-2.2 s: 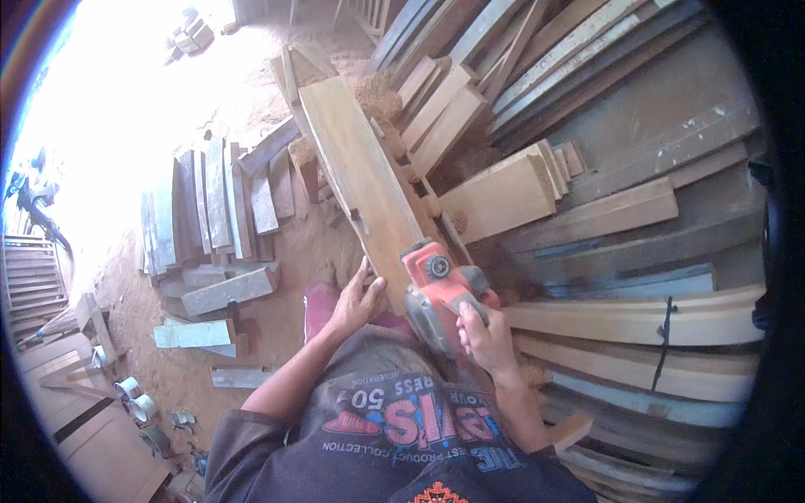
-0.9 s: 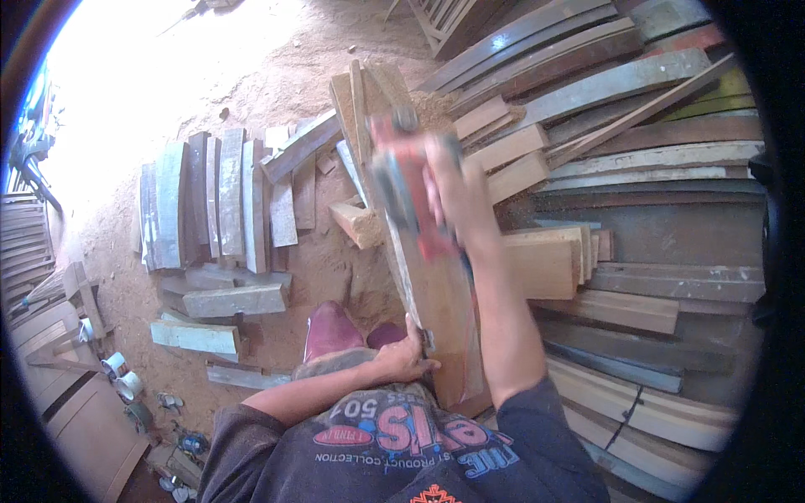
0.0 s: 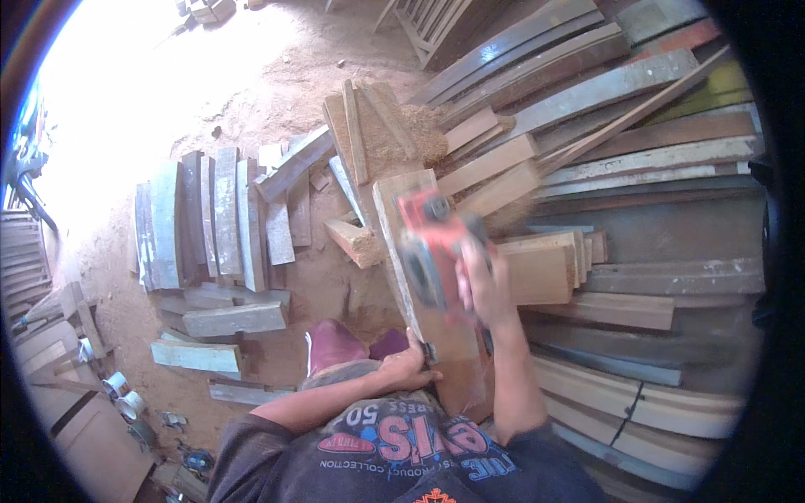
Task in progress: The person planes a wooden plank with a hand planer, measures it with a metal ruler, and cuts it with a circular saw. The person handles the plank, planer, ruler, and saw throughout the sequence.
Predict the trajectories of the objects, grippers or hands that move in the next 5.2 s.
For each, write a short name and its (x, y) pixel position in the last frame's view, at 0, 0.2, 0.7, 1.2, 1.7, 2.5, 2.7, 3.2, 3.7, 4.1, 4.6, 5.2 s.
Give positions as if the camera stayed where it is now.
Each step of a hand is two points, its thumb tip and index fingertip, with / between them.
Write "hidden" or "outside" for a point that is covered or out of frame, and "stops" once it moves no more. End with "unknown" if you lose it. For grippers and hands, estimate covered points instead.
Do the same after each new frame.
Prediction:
red and grey electric hand planer: (438, 251) (446, 256) (444, 245) (512, 434) (490, 475) (510, 437) (496, 433) (497, 430) (494, 438) (467, 419) (471, 408) (468, 347)
thick pale notched wooden plank: (431, 307) (427, 304) (422, 283) (427, 299) stops
metal L-shaped ruler (try square): hidden hidden hidden hidden (485, 392) (473, 381) (457, 369) (456, 366) (460, 372) (401, 370) (346, 351) (347, 348)
left hand: (441, 376)/(403, 326) (440, 379)/(404, 328) (436, 370)/(400, 321) (409, 352)/(398, 323) (468, 412)/(478, 386) (425, 409)/(429, 388) (409, 398)/(411, 385) (402, 400)/(407, 389) (405, 403)/(410, 393) (355, 414)/(356, 402) (308, 404)/(304, 390) (306, 401)/(301, 385)
right hand: (468, 245)/(460, 271) (477, 255)/(466, 281) (471, 220)/(463, 249) (536, 447)/(513, 447) (502, 485)/(487, 481) (519, 446)/(505, 442) (502, 438)/(490, 437) (503, 436)/(489, 436) (494, 456)/(502, 434) (477, 431)/(470, 413) (485, 415)/(476, 419) (485, 331)/(466, 331)

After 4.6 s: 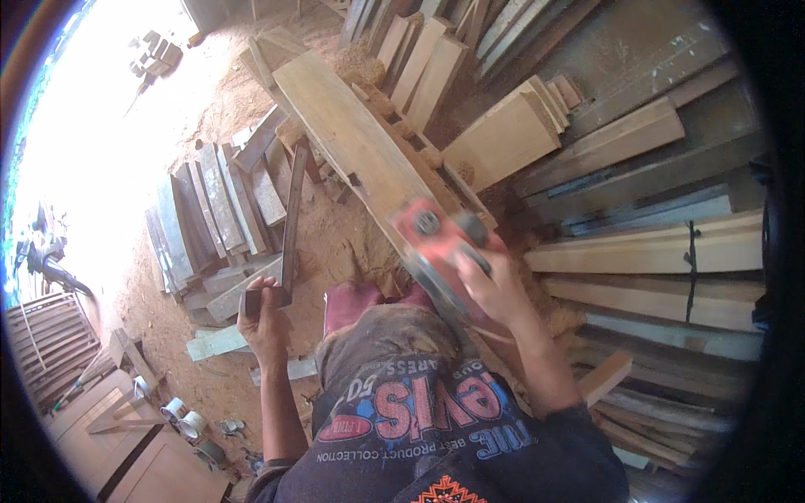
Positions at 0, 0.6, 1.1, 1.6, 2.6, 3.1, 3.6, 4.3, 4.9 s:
red and grey electric hand planer: (444, 255) (401, 168) (495, 295) (513, 289) (494, 270) (436, 155) (250, 76) (227, 60) (256, 60)
metal L-shaped ruler (try square): (292, 226) (287, 219) (320, 103) (333, 92) (304, 63) (309, 60) (210, 160) (240, 186) (242, 96)
left hand: (266, 292)/(262, 279) (258, 283)/(254, 269) (277, 128)/(280, 117) (282, 124)/(286, 115) (261, 88)/(265, 82) (264, 85)/(266, 79) (187, 204)/(187, 199) (220, 223)/(220, 218) (206, 143)/(208, 133)
right hand: (463, 257)/(463, 275) (391, 134)/(391, 157) (506, 302)/(497, 316) (511, 303)/(506, 302) (531, 282)/(524, 310) (497, 213)/(479, 236) (326, 107)/(335, 131) (310, 96)/(323, 123) (329, 100)/(337, 125)

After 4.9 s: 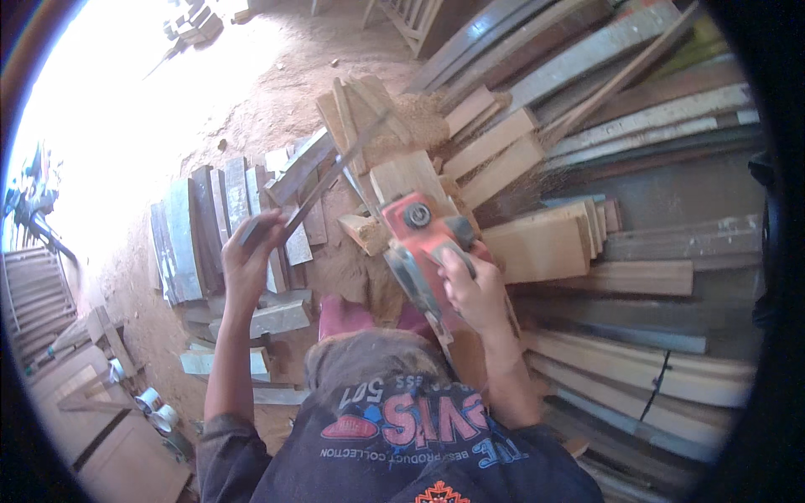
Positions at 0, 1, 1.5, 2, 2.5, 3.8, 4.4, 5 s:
red and grey electric hand planer: (429, 250) (417, 142) (508, 336) (527, 427) (519, 430) (527, 436) stops
thick pale notched wooden plank: (436, 274) (436, 274) (436, 274) (443, 280) (430, 278) (442, 291) (495, 282) (486, 283)
metal L-shaped ruler (try square): (328, 180) (287, 204) (354, 316) (423, 354) (398, 383) (410, 383) (461, 401) (455, 401)
left hand: (277, 232)/(278, 217) (253, 267)/(250, 255) (364, 313)/(359, 318) (452, 357)/(439, 343) (426, 354)/(408, 344) (433, 362)/(438, 360) (496, 363)/(496, 352) (476, 365)/(479, 353)
right hand: (448, 251)/(442, 269) (419, 99)/(412, 129) (534, 337)/(512, 346) (538, 429)/(520, 432) (525, 424)/(511, 429) (437, 405)/(483, 376) (517, 381)/(591, 339) (498, 386)/(577, 350)

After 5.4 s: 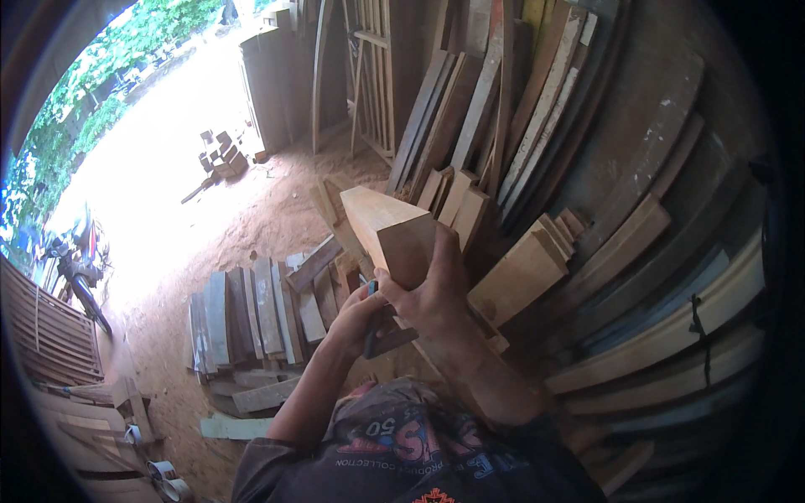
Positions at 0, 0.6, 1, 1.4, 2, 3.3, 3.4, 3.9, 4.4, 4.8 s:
red and grey electric hand planer: (531, 420) (531, 420) (531, 420) (531, 420) (531, 420) (531, 420) (531, 420) (533, 424) (519, 395) (451, 371)
thick pale notched wooden plank: (382, 229) (381, 229) (385, 229) (402, 275) (404, 284) (391, 281) stops
metal L-shaped ruler (try square): (391, 340) (387, 339) (390, 339) (341, 386) (346, 419) (422, 294) (420, 294) (418, 279) (405, 258) (352, 279)
left hand: (385, 285)/(392, 289) (385, 288)/(393, 288) (390, 286)/(400, 286) (301, 345)/(321, 349) (344, 427)/(347, 425) (388, 330)/(386, 321) (388, 330)/(386, 321) (383, 319)/(386, 311) (372, 297)/(373, 288) (350, 330)/(346, 326)
right hand: (385, 271)/(429, 223) (384, 271)/(429, 223) (391, 270)/(437, 220) (439, 362)/(474, 320) (445, 376)/(468, 334) (535, 414)/(552, 400) (540, 418)/(553, 408) (551, 432)/(539, 444) (542, 412)/(528, 424) (485, 384)/(489, 400)

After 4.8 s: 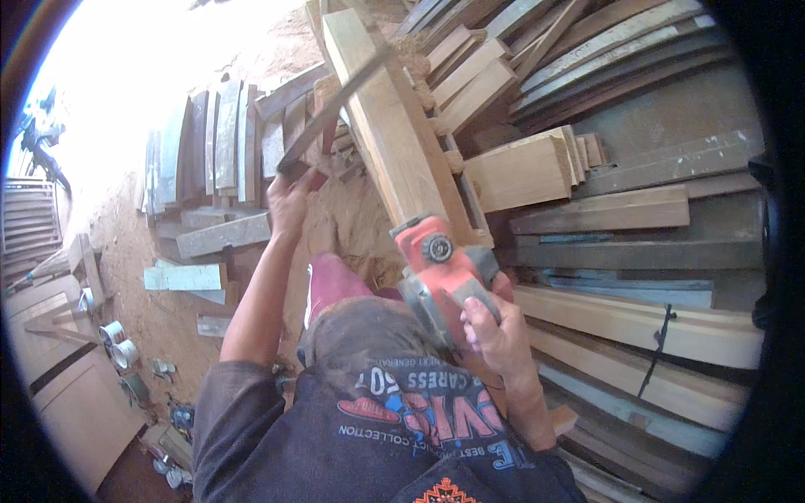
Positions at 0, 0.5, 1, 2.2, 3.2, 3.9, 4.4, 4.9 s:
red and grey electric hand planer: (447, 282) (366, 118) (417, 199) (330, 5) (484, 316) (409, 176) (346, 43) (325, 3)
metal L-shaped ruler (try square): (331, 111) (222, 218) (245, 185) (221, 225) (280, 222) (260, 226) (248, 206) (222, 229)
left hand: (313, 173)/(309, 167) (245, 256)/(238, 253) (254, 234)/(249, 230) (235, 260)/(231, 259) (282, 260)/(277, 258) (270, 258)/(266, 257) (258, 237)/(254, 236) (235, 257)/(232, 257)
right hand: (469, 299)/(464, 317) (413, 106)/(403, 141) (468, 254)/(460, 284) outside (494, 350)/(481, 360) (458, 234)/(450, 265) (402, 91)/(403, 128) outside

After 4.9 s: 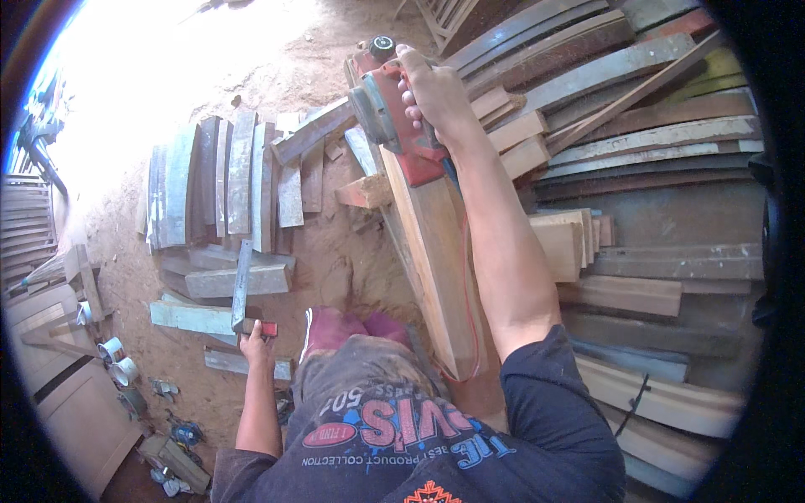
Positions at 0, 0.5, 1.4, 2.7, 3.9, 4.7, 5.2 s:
red and grey electric hand planer: (396, 111) (447, 287) (503, 424) (482, 361) (473, 288) (444, 203) (480, 366)
metal L-shaped ruler (try square): (241, 289) (256, 254) (459, 267) (450, 223) (410, 124) (266, 200) (300, 204)
left hand: (257, 320)/(252, 317) (264, 295)/(260, 290) (403, 301)/(406, 289) (393, 256)/(396, 246) (360, 166)/(358, 156) (266, 262)/(262, 258) (298, 268)/(292, 263)
right hand: (407, 53)/(394, 87) (469, 282)/(460, 302) (515, 437)/(496, 437) (498, 376)/(488, 388) (496, 305)/(486, 328) (472, 174)/(455, 204) (507, 384)/(494, 397)

